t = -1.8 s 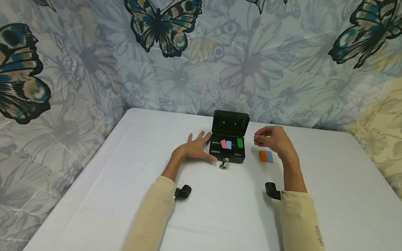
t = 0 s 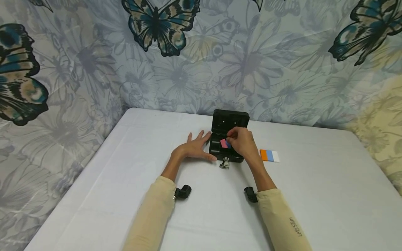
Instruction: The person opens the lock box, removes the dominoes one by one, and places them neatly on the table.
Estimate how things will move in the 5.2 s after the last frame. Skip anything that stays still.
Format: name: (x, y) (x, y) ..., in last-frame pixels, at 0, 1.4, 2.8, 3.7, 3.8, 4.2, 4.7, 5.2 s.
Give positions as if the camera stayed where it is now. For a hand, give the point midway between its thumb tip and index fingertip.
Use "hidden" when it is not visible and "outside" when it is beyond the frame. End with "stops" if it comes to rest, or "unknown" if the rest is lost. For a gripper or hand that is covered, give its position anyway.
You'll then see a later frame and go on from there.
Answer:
right hand: (233, 138) (230, 141) (247, 136) (245, 139) stops

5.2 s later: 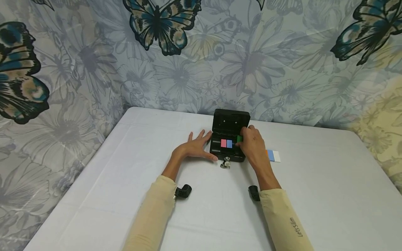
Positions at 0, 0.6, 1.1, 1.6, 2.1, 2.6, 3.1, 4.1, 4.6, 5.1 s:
green domino: (239, 139) (240, 139) (240, 139) (242, 131) (243, 129) (245, 127) (246, 128) (266, 132) (283, 143) (286, 155)
right hand: (245, 140) (245, 140) (244, 142) (245, 132) (250, 127) (252, 124) (253, 124) (272, 128) (289, 140) (294, 152)

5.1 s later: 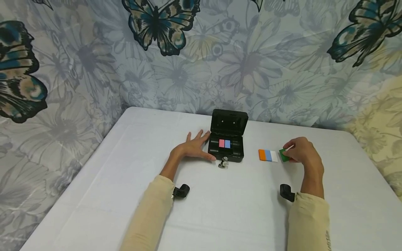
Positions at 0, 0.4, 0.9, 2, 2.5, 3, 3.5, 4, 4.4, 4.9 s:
right hand: (291, 152) (289, 155) (288, 156) (287, 148) (277, 142) (257, 135) (237, 138) (231, 139) (230, 140) (229, 142)

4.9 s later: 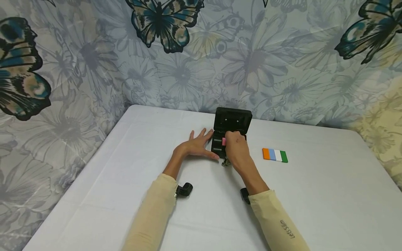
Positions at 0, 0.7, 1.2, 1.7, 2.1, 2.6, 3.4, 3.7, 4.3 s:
light blue domino: hidden hidden hidden (228, 140) (229, 139) (228, 137) (238, 134) (241, 134) (249, 133)
right hand: (232, 141) (234, 138) (235, 137) (234, 139) (235, 137) (236, 134) (247, 131) (249, 131) (257, 130)

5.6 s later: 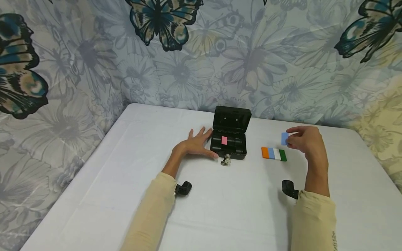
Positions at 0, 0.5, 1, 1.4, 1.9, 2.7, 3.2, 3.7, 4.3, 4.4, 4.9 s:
light blue domino: (285, 139) (291, 151) (290, 156) stops
right hand: (293, 137) (301, 149) (300, 154) (299, 155) (299, 155) (298, 152) (293, 144) (282, 137) (259, 130) (255, 130) (239, 131)

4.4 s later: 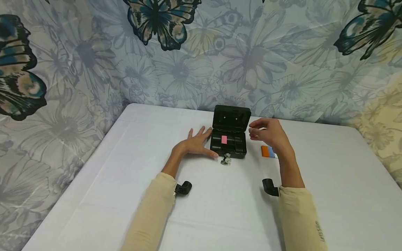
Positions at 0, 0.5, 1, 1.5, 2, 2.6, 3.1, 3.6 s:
right hand: (255, 129) (239, 130) (235, 134) (230, 139) (230, 136) (229, 135) (231, 133) (236, 130)

